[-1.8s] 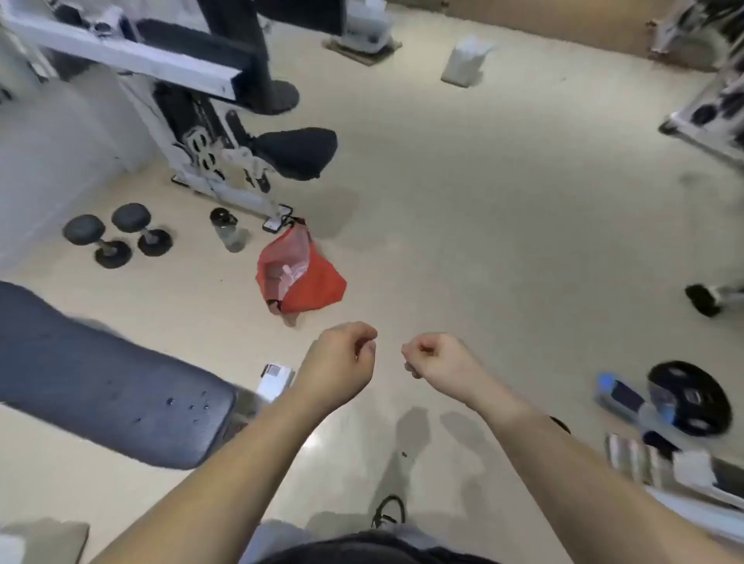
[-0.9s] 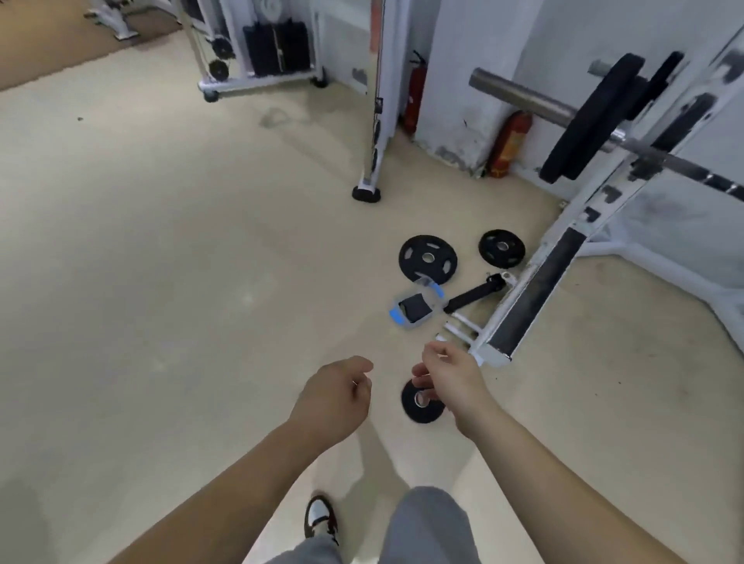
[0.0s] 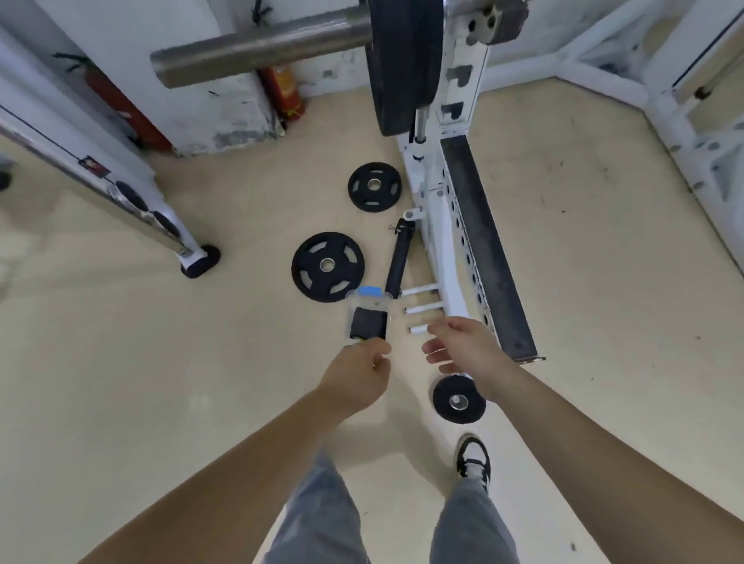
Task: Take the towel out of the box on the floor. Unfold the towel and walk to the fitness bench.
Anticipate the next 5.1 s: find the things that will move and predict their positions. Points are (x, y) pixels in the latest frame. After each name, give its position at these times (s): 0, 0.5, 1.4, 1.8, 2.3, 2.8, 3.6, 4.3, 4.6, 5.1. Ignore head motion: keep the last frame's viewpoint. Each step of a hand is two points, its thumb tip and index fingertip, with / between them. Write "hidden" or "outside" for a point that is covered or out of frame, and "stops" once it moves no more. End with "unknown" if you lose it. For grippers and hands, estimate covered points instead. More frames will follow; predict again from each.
gray and lime-green towel: (369, 324) (369, 324) (374, 328) (385, 309) (650, 514) hidden hidden hidden hidden hidden
left hand: (381, 361)/(389, 354) (349, 335)/(349, 326) (377, 328)/(369, 329) (387, 307)/(388, 302) (684, 507)/(668, 474) unknown
right hand: (435, 327)/(427, 333) (384, 323)/(381, 327) (385, 324)/(381, 323) (404, 308)/(402, 310) (729, 503)/(696, 498) unknown

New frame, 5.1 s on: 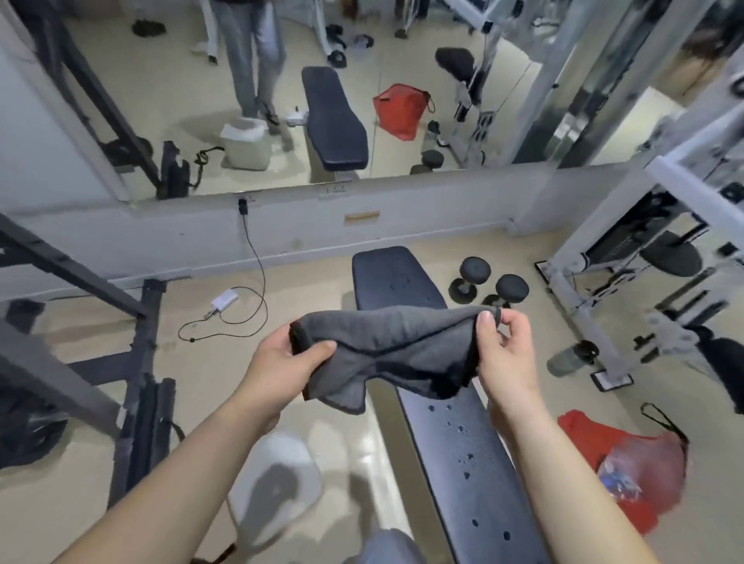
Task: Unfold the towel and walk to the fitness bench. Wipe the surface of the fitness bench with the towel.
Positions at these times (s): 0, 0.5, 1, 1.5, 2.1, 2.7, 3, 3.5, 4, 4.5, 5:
gray and lime-green towel: (393, 352) (442, 284) (412, 236) (389, 224) (420, 275) (390, 290) (389, 285) (388, 273) (396, 260) (384, 260) (363, 278)
left hand: (330, 346)/(330, 332) (449, 259)/(459, 264) (421, 215)/(426, 219) (392, 209)/(398, 210) (368, 272)/(371, 271) (363, 283)/(366, 278) (360, 282)/(367, 271) (356, 275)/(358, 269) (354, 275)/(359, 261) (356, 277)/(354, 259) (347, 275)/(355, 262)
right hand: (482, 310)/(480, 320) (446, 253)/(451, 266) (429, 222)/(427, 222) (393, 222)/(393, 219) (409, 276)/(416, 274) (378, 291)/(384, 283) (377, 288)/(385, 277) (375, 278)/(383, 266) (380, 259)/(392, 251) (371, 263)/(379, 253) (352, 288)/(355, 274)

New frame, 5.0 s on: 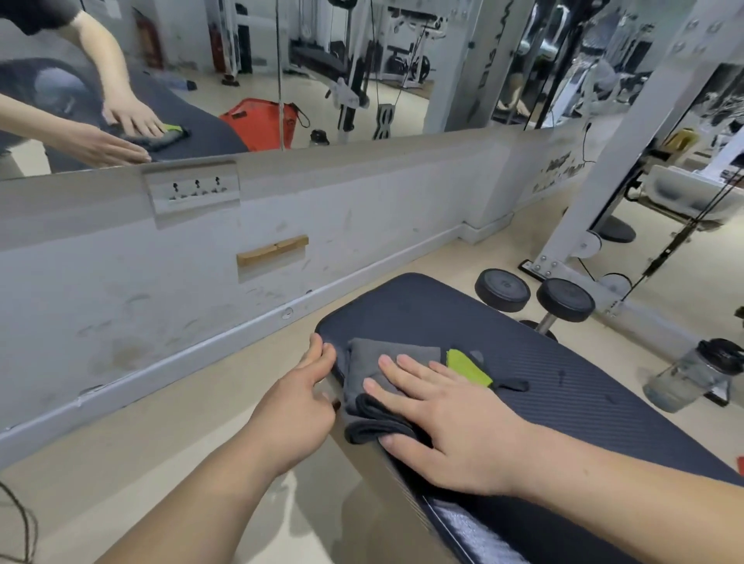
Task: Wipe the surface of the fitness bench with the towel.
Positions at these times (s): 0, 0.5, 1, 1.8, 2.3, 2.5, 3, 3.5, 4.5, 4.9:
gray and lime-green towel: (405, 381) (396, 349) (394, 297) (467, 427) (517, 407) (454, 365) (475, 365) (637, 395) (623, 398) (608, 439)
left hand: (325, 391)/(334, 340) (329, 377)/(336, 339) (326, 374)/(321, 317) (452, 465)/(484, 406) (534, 451)/(532, 396) (457, 408)/(448, 360) (502, 400)/(469, 361) (641, 419)/(642, 386) (620, 410)/(631, 386) (619, 490)/(622, 443)
right hand: (386, 437)/(365, 379) (367, 380)/(362, 334) (365, 311)/(372, 282) (602, 407)/(586, 415) (632, 458)/(625, 470) (626, 458)/(629, 477) (677, 445)/(676, 478) (713, 465)/(681, 410) (697, 458)/(659, 416) (659, 452)/(624, 431)

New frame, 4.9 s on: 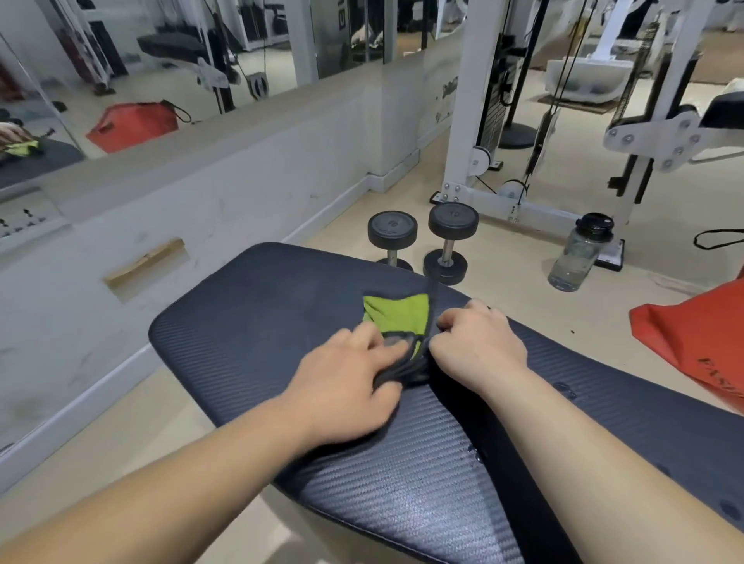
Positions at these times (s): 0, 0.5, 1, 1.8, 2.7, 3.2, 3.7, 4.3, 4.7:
gray and lime-green towel: (393, 340) (383, 373) (379, 408) (252, 373) (391, 398) (387, 342) (547, 346) (524, 335) (450, 329)
left hand: (398, 378)/(411, 338) (407, 424)/(393, 370) (368, 453)/(382, 396) (309, 399)/(282, 381) (440, 438)/(411, 415) (413, 365)/(397, 348) (573, 383)/(557, 356) (523, 356)/(520, 333) (449, 356)/(442, 335)
right hand: (444, 336)/(430, 326) (437, 332)/(433, 329) (439, 336)/(419, 306) (384, 348)/(376, 350) (543, 424)/(530, 398) (611, 382)/(593, 381) (642, 394)/(614, 383) (671, 403)/(628, 377) (614, 407)/(581, 403)

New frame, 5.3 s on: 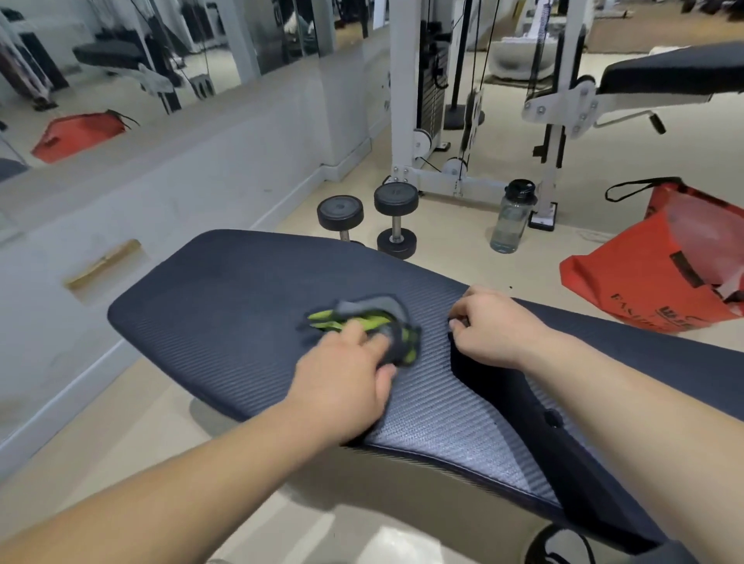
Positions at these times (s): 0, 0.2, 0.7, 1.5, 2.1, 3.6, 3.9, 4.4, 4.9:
gray and lime-green towel: (366, 331) (361, 312) (364, 264) (389, 323) (329, 325) (534, 303) (585, 375) (553, 384) (527, 370)
left hand: (396, 365)/(388, 341) (353, 337)/(355, 313) (386, 284)/(373, 272) (376, 350)/(387, 323) (367, 354)/(350, 335) (544, 332)/(539, 308) (616, 432)/(604, 389) (572, 436)/(555, 390) (522, 414)/(528, 373)
right hand: (454, 322)/(449, 329) (448, 319)/(448, 328) (490, 307)/(476, 310) (465, 318)/(455, 328) (431, 316)/(425, 323) (622, 345)/(581, 332) (624, 345)/(591, 345) (608, 340)/(601, 353) (595, 341)/(592, 346)

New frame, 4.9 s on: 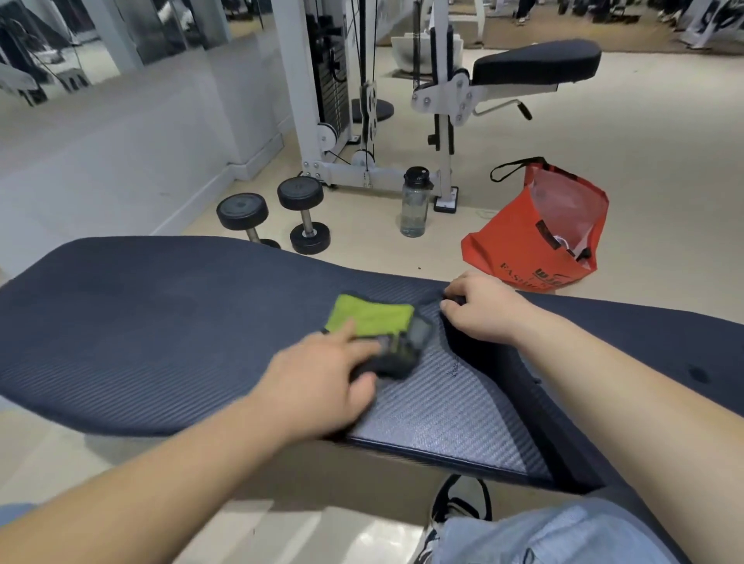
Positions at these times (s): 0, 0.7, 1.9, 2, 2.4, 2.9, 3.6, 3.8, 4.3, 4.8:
gray and lime-green towel: (378, 335) (399, 365) (413, 300) (459, 347) (373, 348) (350, 360) (313, 344) (316, 340) (331, 357) (401, 320)
left hand: (372, 374)/(382, 338) (417, 408)/(416, 364) (442, 334)/(428, 311) (474, 408)/(476, 367) (400, 394)/(391, 350) (366, 410)/(371, 361) (300, 329)/(313, 311) (250, 319)/(279, 306) (281, 316)/(312, 315) (453, 390)/(428, 335)
right hand: (443, 301)/(447, 307) (489, 275)/(475, 271) (518, 294)/(499, 285) (501, 300)/(485, 293) (446, 304)/(436, 301) (393, 319)/(385, 316) (330, 346)/(326, 312) (294, 386)/(296, 324) (334, 409)/(342, 368) (515, 330)/(502, 318)

